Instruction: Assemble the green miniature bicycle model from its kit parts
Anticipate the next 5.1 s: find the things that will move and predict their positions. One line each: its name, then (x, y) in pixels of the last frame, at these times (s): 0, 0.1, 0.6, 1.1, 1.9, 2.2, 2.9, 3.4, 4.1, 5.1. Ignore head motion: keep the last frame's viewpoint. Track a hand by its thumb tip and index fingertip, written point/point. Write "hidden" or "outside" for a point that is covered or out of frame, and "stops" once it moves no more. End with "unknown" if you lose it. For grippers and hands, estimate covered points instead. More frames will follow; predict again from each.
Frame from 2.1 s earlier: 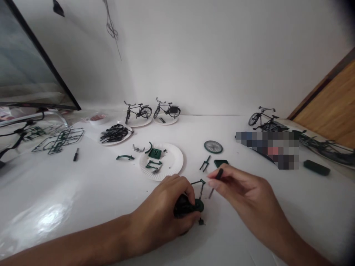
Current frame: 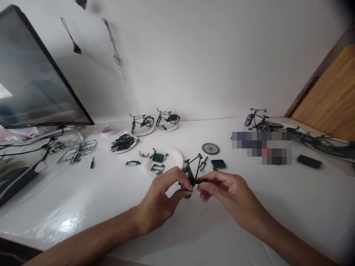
green miniature bicycle frame with rear wheel: (191, 176) (192, 176) (192, 181) (192, 176) (179, 175) (181, 181) (186, 191) (178, 183) (184, 189) hidden
small black screwdriver: (204, 182) (205, 182) (214, 173) (204, 177) (212, 174) (214, 173) stops
left hand: (190, 190)/(191, 190) (190, 192)/(192, 193) (187, 203)/(201, 210) (187, 198)/(200, 200) (175, 160)/(177, 161) (179, 160)/(180, 165) (184, 174)/(184, 176) (176, 165)/(179, 168) (182, 170)/(184, 174) (159, 149)/(162, 148)
right hand: (200, 182)/(197, 184) (200, 180)/(199, 188) (200, 179)/(203, 192) (196, 184)/(197, 179) (200, 187)/(195, 169) (196, 196)/(195, 200) (208, 178)/(195, 182) (213, 173)/(199, 175) (217, 162)/(190, 174) unknown

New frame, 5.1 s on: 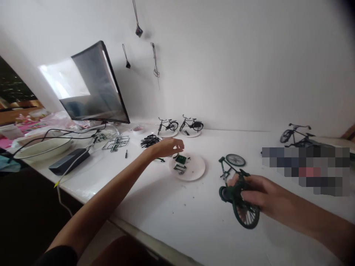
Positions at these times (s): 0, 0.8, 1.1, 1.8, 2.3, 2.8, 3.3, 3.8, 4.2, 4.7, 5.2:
green miniature bicycle frame with rear wheel: hidden (228, 204) (236, 213) (240, 220) stops
green box half with pegs: (181, 159) (180, 151) (174, 143) (196, 157) (217, 180) (219, 181) (219, 181) (220, 183) stops
flat green box half: (244, 176) (244, 176) (244, 176) (241, 173) (224, 180) (221, 183) (221, 182) (222, 185) stops
left hand: (185, 152)/(186, 152) (180, 154)/(184, 151) (175, 146)/(176, 144) (195, 161)/(195, 154) (216, 188)/(226, 180) (222, 196)/(226, 175) (223, 197)/(229, 172) (221, 193)/(226, 175) (221, 194)/(228, 174) (220, 193)/(228, 174) (222, 196)/(227, 174)

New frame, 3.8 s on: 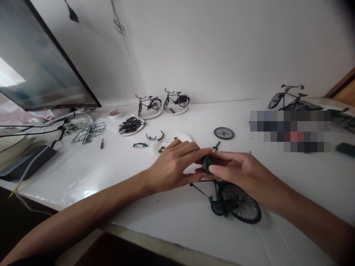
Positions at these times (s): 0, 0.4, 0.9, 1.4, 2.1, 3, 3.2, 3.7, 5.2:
green box half with pegs: (206, 165) (206, 165) (206, 165) (206, 166) (206, 167) (207, 169) (213, 165) (210, 158) (211, 166)
left hand: (209, 172)/(214, 150) (209, 173)/(216, 150) (207, 172)/(216, 149) (209, 175)/(215, 150) (210, 177)/(215, 149) (209, 179)/(220, 154) (204, 168)/(224, 154) (206, 165)/(206, 156) (211, 175)/(204, 164)
right hand: (211, 165)/(198, 149) (211, 162)/(198, 149) (211, 164)/(199, 149) (210, 166)/(197, 150) (211, 167)/(199, 151) (209, 172)/(197, 157) (209, 171)/(204, 160) (215, 164)/(217, 160) (213, 169)/(204, 162)

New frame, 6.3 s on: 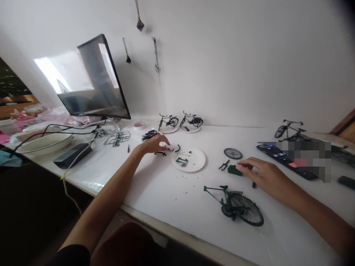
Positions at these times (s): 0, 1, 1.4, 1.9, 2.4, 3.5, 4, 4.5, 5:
green miniature bicycle frame with rear wheel: (236, 205) (232, 196) (232, 196) (232, 196) (231, 190) (250, 195) stops
green miniature handlebar: hidden hidden (173, 156) (164, 148) (216, 175) (227, 170) (225, 167) (224, 168) (234, 161)
curved green mudguard: (179, 149) (179, 149) (179, 149) (179, 149) (179, 149) (199, 152) (213, 166) (194, 149) (183, 153)
left hand: (168, 147)/(169, 144) (188, 154)/(187, 154) (173, 153)/(173, 154) (164, 149)/(166, 150) (220, 184)/(213, 183) (193, 156)/(197, 155) (204, 173)/(207, 172) (187, 150)/(190, 149) (181, 155)/(183, 153)

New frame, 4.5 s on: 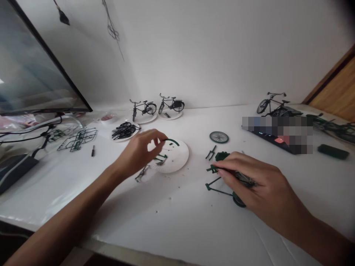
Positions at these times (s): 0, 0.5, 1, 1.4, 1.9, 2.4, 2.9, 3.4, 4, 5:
green miniature handlebar: (214, 169) (227, 156) (246, 150) (245, 148) (244, 152) (230, 151) (232, 161) (234, 159) (234, 165) (236, 165)
curved green mudguard: (172, 141) (160, 148) stops
green miniature front fork: (211, 153) (211, 153) (211, 153) (211, 153) (212, 151) (218, 156) (223, 165) (215, 153) (224, 160) (225, 165)
left hand: (164, 144)/(168, 141) (159, 150)/(162, 147) (159, 156)/(165, 154) (172, 153)/(177, 151) (209, 156)/(210, 160) (223, 159)/(219, 154) (232, 174)/(234, 164) (216, 154)/(221, 149) (229, 167)/(233, 158) (229, 168)/(231, 162)
right hand: (220, 171)/(212, 169) (231, 161)/(227, 162) (245, 148)/(246, 149) (243, 144)/(248, 148) (240, 149)/(239, 139) (229, 162)/(236, 140) (231, 162)/(229, 156) (245, 154)/(233, 135) (243, 150)/(234, 147) (234, 164)/(227, 160)

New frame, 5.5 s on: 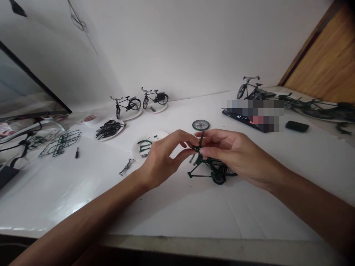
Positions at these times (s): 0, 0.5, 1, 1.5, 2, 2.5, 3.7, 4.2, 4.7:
green miniature handlebar: (200, 146) (201, 148) (201, 143) (202, 144) (202, 144) (201, 144) (204, 144) (201, 145) (186, 156)
green miniature front fork: (194, 151) (194, 153) (190, 146) (189, 148) (189, 149) (188, 149) (194, 152) (190, 148) (179, 160)
left hand: (196, 151)/(198, 144) (196, 153)/(203, 148) (197, 149)/(200, 143) (198, 151)/(196, 143) (199, 153)/(197, 144) (199, 152)/(195, 142) (200, 156)/(205, 146) (200, 155)/(196, 139) (187, 173)/(189, 167)
right hand: (201, 147)/(196, 139) (203, 141)/(199, 145) (205, 141)/(203, 145) (203, 145)/(199, 145) (203, 144)/(197, 143) (200, 146)/(197, 146) (201, 152)/(199, 155) (202, 147)/(204, 143) (194, 159)/(197, 159)

